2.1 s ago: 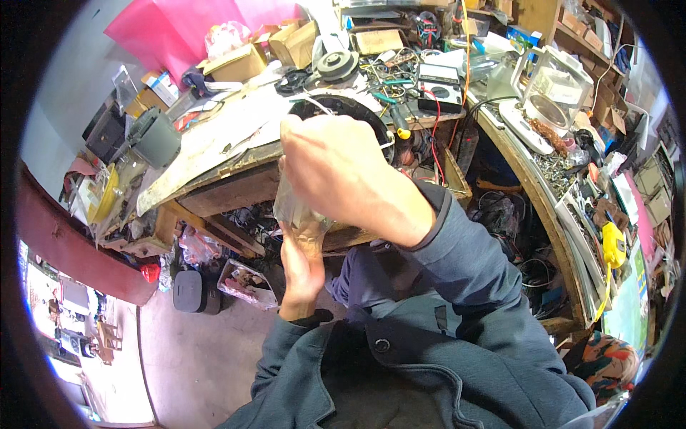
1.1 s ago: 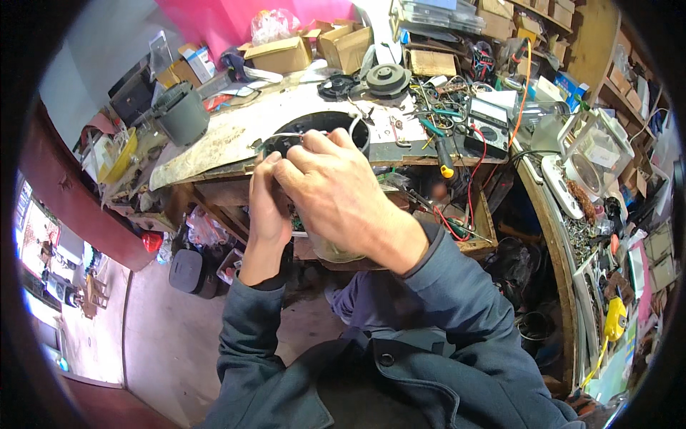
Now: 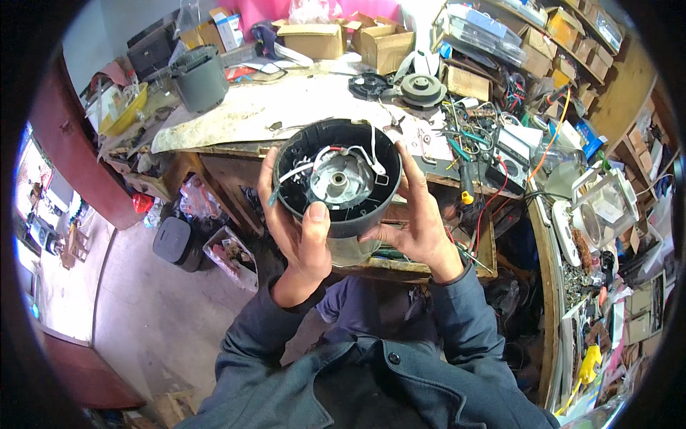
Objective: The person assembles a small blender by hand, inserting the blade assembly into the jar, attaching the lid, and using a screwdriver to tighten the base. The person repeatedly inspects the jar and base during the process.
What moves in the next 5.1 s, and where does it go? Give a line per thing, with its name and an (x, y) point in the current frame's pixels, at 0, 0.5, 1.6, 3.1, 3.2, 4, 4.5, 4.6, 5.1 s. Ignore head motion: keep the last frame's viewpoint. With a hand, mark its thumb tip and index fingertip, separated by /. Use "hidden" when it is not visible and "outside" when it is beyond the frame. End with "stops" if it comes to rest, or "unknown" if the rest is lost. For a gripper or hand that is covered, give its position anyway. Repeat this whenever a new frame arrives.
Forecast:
clear blender jar with black base and handle: (339, 191) (356, 169) (356, 168) (368, 169) (369, 172) (367, 171) stops
dark green-handled pliers: hidden hidden hidden hidden hidden hidden (499, 324) (488, 318) (495, 95)
red multimeter test lead: (469, 249) (469, 249) (454, 235) (457, 245) stops
left hand: (312, 205)/(279, 147) (332, 179)/(297, 126) (316, 143)/(315, 116) (311, 141)/(314, 118) (337, 151)/(332, 127) (348, 152)/(333, 129) (348, 150)/(335, 130) (341, 152)/(328, 131) (336, 150)/(331, 128)
right hand: (361, 241)/(402, 143) (366, 217)/(412, 138) (453, 231)/(452, 224) (525, 320)/(535, 320) (530, 316)/(541, 315) (530, 313)/(537, 310) (500, 320)/(502, 320) (476, 323)/(481, 318) (507, 26)/(487, 34)

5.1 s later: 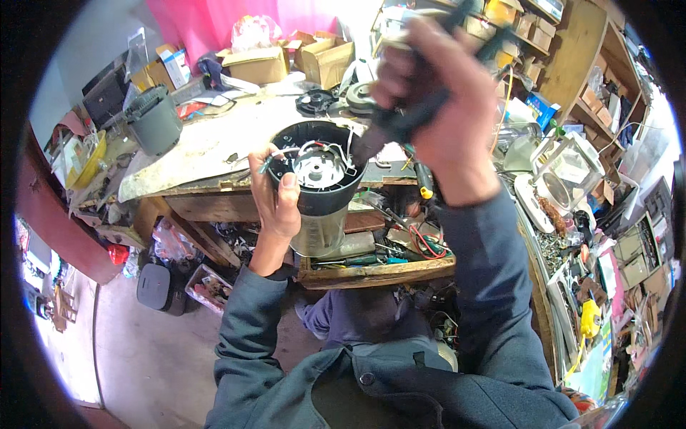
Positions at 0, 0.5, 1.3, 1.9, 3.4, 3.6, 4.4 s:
dark green-handled pliers: (423, 91) (319, 84) (335, 95) (330, 96) (354, 61) (327, 96) (336, 100)
right hand: (424, 24)/(407, 35) (289, 58)/(292, 74) (304, 71)/(307, 78) (301, 70)/(301, 81) (339, 8)/(333, 27) (295, 76)/(299, 79) (305, 81)/(310, 88)

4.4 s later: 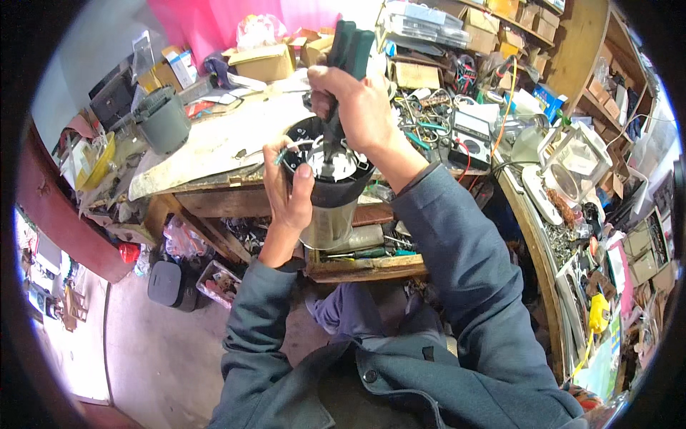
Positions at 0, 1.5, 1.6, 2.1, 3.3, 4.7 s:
clear blender jar with black base and handle: (328, 187) (325, 183) (325, 184) (328, 183) (311, 183) (325, 179)
dark green-handled pliers: (341, 92) (360, 78) (371, 62) (368, 69) (431, 313) (491, 281)
left hand: (306, 161)/(293, 148) (296, 163)/(287, 149) (300, 163)/(287, 146) (299, 164)/(290, 146) (248, 156)/(252, 132) (300, 165)/(289, 147)
right hand: (310, 75)/(315, 81) (331, 57)/(333, 71) (339, 38)/(342, 42) (334, 50)/(338, 54) (442, 326)/(433, 314) (488, 292)/(500, 277)

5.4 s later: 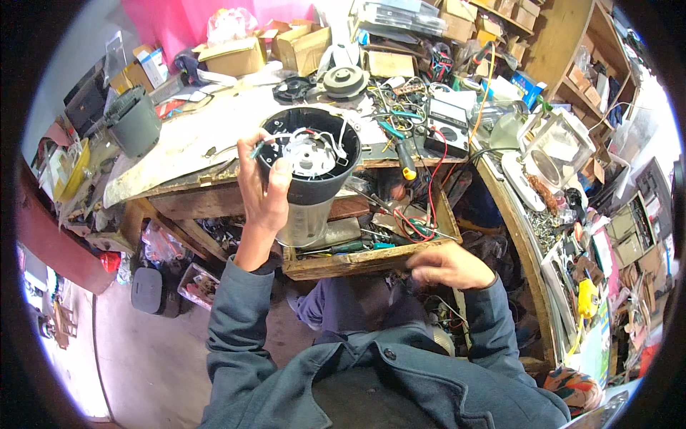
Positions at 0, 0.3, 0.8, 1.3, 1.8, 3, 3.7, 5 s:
clear blender jar with black base and handle: (308, 175) (314, 177) (328, 194) (331, 199) (338, 226) (321, 222) (313, 232) (312, 236)
left hand: (283, 159)/(270, 140) (286, 173)/(270, 145) (282, 225)/(263, 157) (259, 202)/(271, 197) (261, 213)/(279, 205) (279, 227)/(284, 223) (274, 236)/(276, 237) (271, 265)/(280, 258)
right hand: (417, 274)/(414, 267) (373, 181)/(365, 160) (363, 205)/(363, 162) (373, 221)/(374, 176) (396, 238)/(401, 190) (364, 231)/(382, 207) (355, 238)/(376, 213) (378, 210)/(386, 203)

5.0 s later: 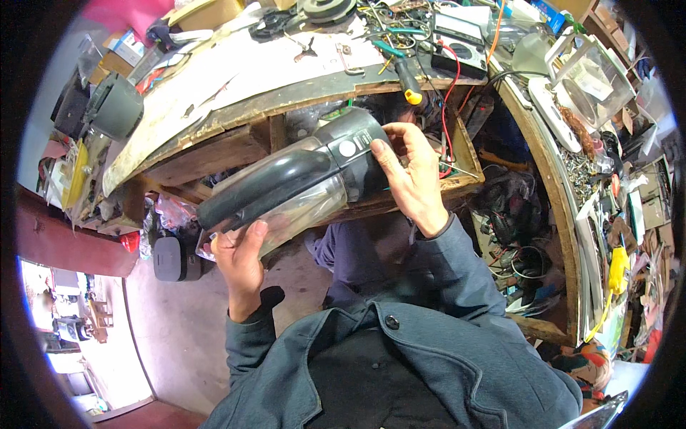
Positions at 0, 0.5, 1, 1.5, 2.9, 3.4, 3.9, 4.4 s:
clear blender jar with black base and handle: (298, 184) (305, 196) (306, 196) (309, 199) (290, 177) (306, 172) (316, 165) (318, 166)
left hand: (257, 224)/(268, 213) (283, 258)/(265, 240) (285, 259)/(264, 239) (291, 259)/(269, 239) (279, 199)/(285, 187) (307, 217)/(297, 211) (266, 211)/(271, 185) (267, 200)/(267, 180)
right hand: (375, 145)/(386, 135) (378, 160)/(387, 151) (383, 154)/(385, 149) (383, 154)/(388, 148) (331, 155)/(323, 124) (381, 184)/(360, 158) (353, 216)/(334, 197) (339, 229)/(319, 208)

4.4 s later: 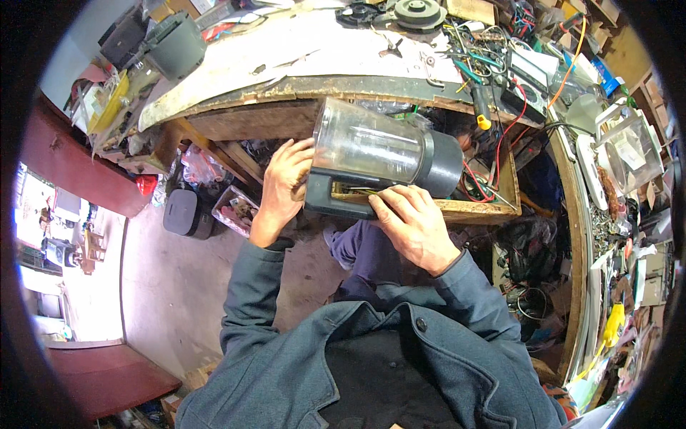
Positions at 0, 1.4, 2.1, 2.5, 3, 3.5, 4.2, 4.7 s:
amber-handled screwdriver: hidden hidden hidden (491, 148) (553, 53) (452, 112) (401, 108) (354, 106)
left hand: (320, 178)/(324, 159) (311, 179)/(311, 159) (319, 183)/(316, 162) (325, 190)/(312, 162) (326, 190)/(302, 167) (328, 190)/(327, 181) stops
right hand: (384, 223)/(374, 198) (460, 165)/(461, 162) (468, 162)/(465, 150) (497, 160)/(500, 153) (544, 83)/(530, 53) (470, 96)/(499, 26) (386, 95)/(406, 48) (354, 89)/(372, 66)

